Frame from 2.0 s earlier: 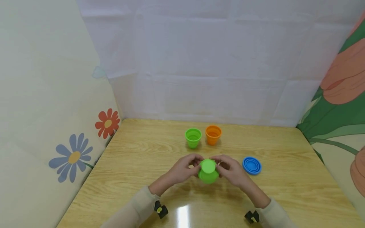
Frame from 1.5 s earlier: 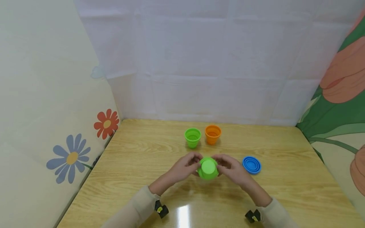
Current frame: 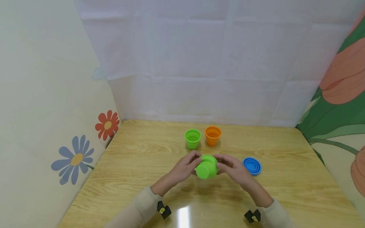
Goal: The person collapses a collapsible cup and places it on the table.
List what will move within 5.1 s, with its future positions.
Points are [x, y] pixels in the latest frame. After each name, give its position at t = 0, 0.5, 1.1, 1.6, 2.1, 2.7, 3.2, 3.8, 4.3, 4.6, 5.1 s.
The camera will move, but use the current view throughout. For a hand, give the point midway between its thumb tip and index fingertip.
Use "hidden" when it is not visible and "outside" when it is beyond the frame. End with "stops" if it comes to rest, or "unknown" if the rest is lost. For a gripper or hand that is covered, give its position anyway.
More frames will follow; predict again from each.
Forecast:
green collapsible cup: [206, 167] [209, 174] [208, 168] [210, 174] [209, 173] [210, 170] stops
left hand: [191, 158] [195, 164] [193, 159] [194, 165] [192, 166] [193, 162] stops

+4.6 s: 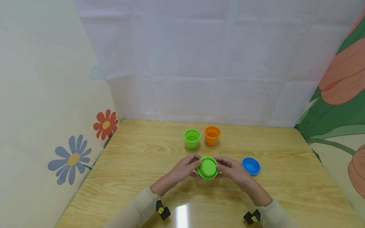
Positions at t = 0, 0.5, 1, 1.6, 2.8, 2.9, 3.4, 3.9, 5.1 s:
green collapsible cup: [208, 168] [209, 170] [209, 173] [209, 176] [209, 173] [209, 173] [209, 171] [208, 170] [209, 167]
left hand: [191, 160] [192, 162] [194, 165] [195, 170] [194, 167] [194, 167] [195, 164] [195, 164] [193, 161]
right hand: [200, 160] [200, 161] [199, 164] [199, 170] [199, 166] [199, 165] [200, 164] [200, 162] [201, 159]

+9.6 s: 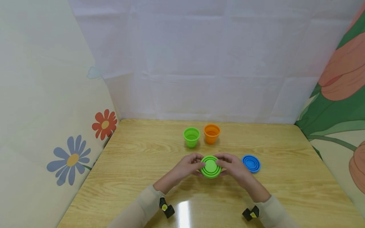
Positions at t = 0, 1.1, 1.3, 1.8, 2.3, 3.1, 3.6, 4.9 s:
green collapsible cup: [210, 167] [214, 162] [215, 164] [217, 165] [220, 164] [221, 165] stops
left hand: [194, 161] [196, 164] [197, 166] [199, 169] [199, 159] [203, 160] [204, 162] [197, 141]
right hand: [202, 158] [206, 156] [206, 156] [207, 158] [211, 156] [215, 157] [216, 157] [209, 136]

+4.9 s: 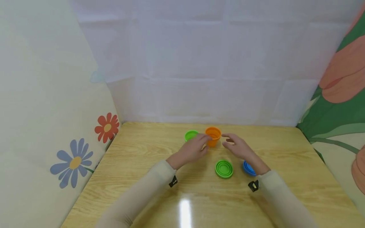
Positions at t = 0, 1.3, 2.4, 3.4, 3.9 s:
orange collapsible cup: [213, 137] [216, 141] [207, 178] [207, 178] [207, 176]
left hand: [198, 143] [200, 139] [192, 167] [190, 171] [190, 170]
right hand: [210, 138] [210, 139] [200, 167] [198, 172] [199, 169]

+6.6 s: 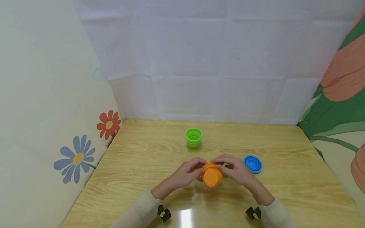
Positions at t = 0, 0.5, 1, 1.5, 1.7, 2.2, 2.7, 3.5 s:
orange collapsible cup: [211, 175] [208, 171] [208, 171] [207, 167] [207, 165] [209, 164] [210, 169] [208, 170]
left hand: [195, 167] [192, 161] [192, 162] [191, 157] [191, 156] [193, 157] [193, 163] [189, 164]

